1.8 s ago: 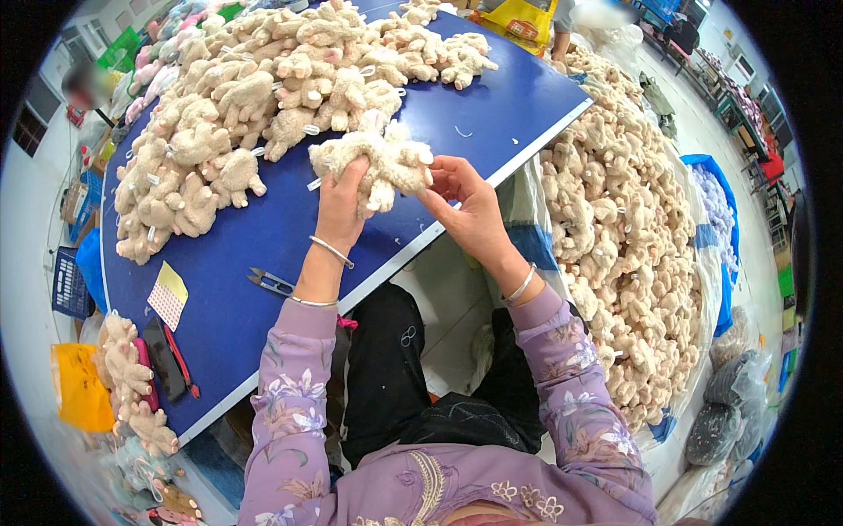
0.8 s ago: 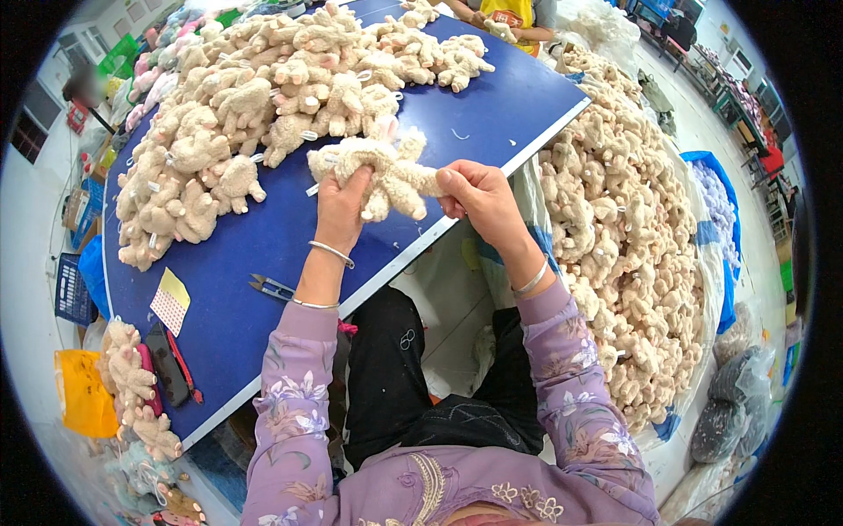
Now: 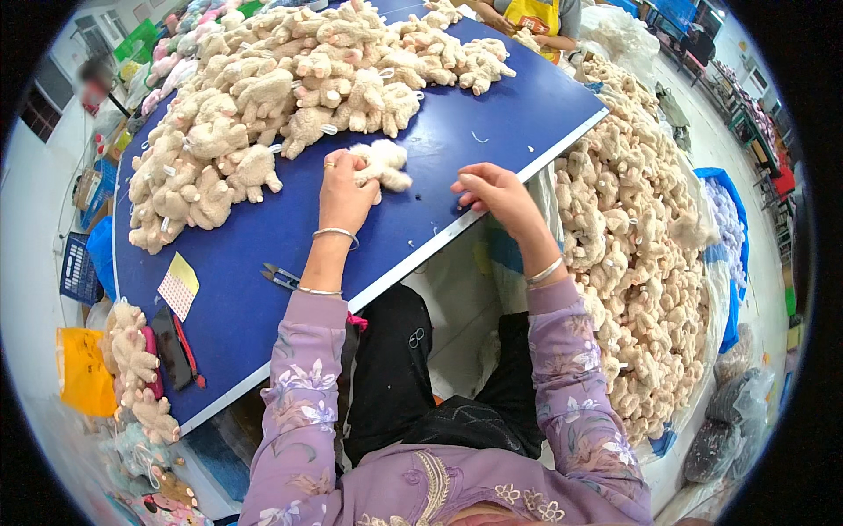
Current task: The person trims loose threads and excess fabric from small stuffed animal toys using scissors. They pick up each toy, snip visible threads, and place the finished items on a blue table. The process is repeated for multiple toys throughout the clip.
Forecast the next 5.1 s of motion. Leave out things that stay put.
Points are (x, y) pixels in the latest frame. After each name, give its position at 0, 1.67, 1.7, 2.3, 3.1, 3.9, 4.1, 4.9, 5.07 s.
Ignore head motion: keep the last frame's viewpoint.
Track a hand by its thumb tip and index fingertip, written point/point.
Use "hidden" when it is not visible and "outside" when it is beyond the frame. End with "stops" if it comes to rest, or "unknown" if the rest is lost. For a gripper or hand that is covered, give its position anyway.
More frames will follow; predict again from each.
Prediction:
cream plush bunny: (375, 166) (404, 163) (401, 163) (397, 162) (416, 191) (431, 164) (436, 171) (430, 189) (446, 175)
left hand: (374, 177)/(361, 162) (386, 163)/(391, 150) (383, 161)/(388, 148) (382, 160)/(382, 149) (394, 158)/(399, 152) (416, 178)/(412, 168) (421, 183)/(415, 170) (371, 151)/(402, 160) (365, 151)/(408, 164)
right hand: (466, 175)/(460, 176) (457, 175)/(461, 164) (457, 174)/(460, 163) (437, 191)/(444, 182) (431, 205)/(427, 183) (449, 178)/(451, 171) (458, 173)/(456, 165) (459, 182)/(445, 186) (472, 164)/(460, 164)

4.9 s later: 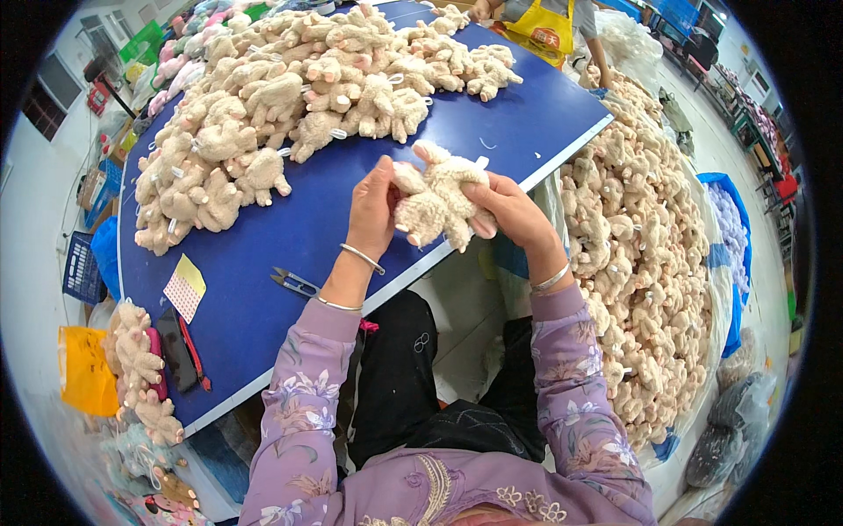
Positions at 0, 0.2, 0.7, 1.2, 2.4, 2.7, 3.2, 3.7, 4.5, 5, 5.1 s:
cream plush bunny: (439, 195) (455, 180) (449, 178) (503, 157) hidden hidden hidden hidden hidden hidden hidden
cream plush bunny: hidden hidden hidden hidden (302, 204) (397, 195) (424, 172) (446, 168) (408, 180) (429, 184) (431, 184)
cream plush bunny: hidden hidden hidden hidden (273, 172) (381, 146) (472, 154) stops
left hand: (380, 157)/(412, 166) (374, 156)/(417, 170) (447, 213)/(442, 214) (454, 215)/(455, 213) (228, 180)/(226, 174) (334, 127)/(290, 126) (380, 134)/(361, 116) (442, 222)/(420, 158) (400, 167)/(404, 155) (425, 184)/(429, 173) (439, 201)/(440, 186)
right hand: (468, 188)/(454, 192) (481, 170)/(468, 170) (509, 143)/(472, 155) (549, 153)/(536, 145) (459, 183)/(464, 186) (446, 198)/(465, 169) (446, 191)/(457, 169) (480, 173)/(462, 179) (470, 174)/(449, 191) (457, 181)/(454, 178) (459, 182)/(457, 180)

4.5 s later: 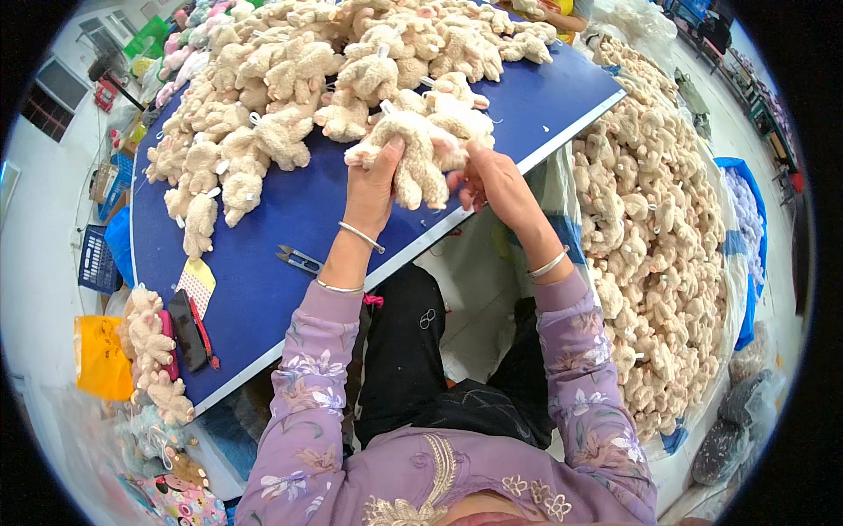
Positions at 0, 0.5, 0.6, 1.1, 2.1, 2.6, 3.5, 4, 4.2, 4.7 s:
cream plush bunny: (408, 154) (431, 158) (434, 158) (450, 156) (467, 169) (468, 168) (390, 143) (380, 144) (391, 143) (477, 90)
left hand: (400, 140)/(404, 129) (426, 157)/(432, 147) (441, 175)/(443, 159) (443, 186)/(448, 199) (433, 166)/(430, 163) (440, 173)/(445, 195) (408, 151)/(410, 135) (388, 146)/(403, 139) (397, 147)/(413, 141) (415, 148)/(420, 146)
right hand: (473, 147)/(453, 165) (459, 154)/(457, 151) (461, 155)/(460, 154) (497, 137)/(484, 142) (480, 150)/(477, 150) (483, 143)/(478, 143) (415, 197)/(421, 187) (422, 182)/(436, 174) (430, 175)/(444, 164) (533, 116)/(512, 104)

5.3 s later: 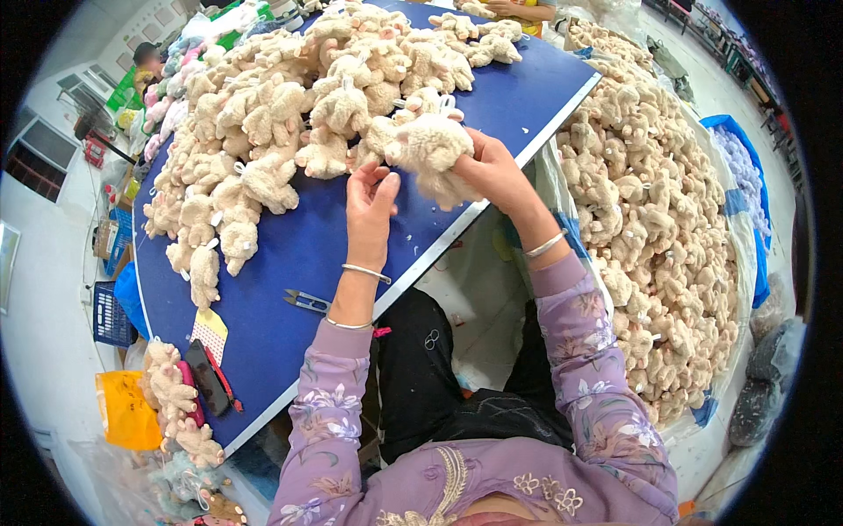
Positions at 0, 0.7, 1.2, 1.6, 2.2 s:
cream plush bunny: (433, 155) (430, 190) (408, 173) (392, 166) (389, 163)
left hand: (388, 174)/(380, 165) (418, 195)/(419, 175) (382, 177)/(396, 167) (365, 175)/(381, 165) (371, 173)/(377, 160)
right hand: (445, 153)/(434, 141) (445, 163)/(443, 170) (475, 136)/(465, 159) (434, 180)/(442, 165) (426, 187)/(436, 188)

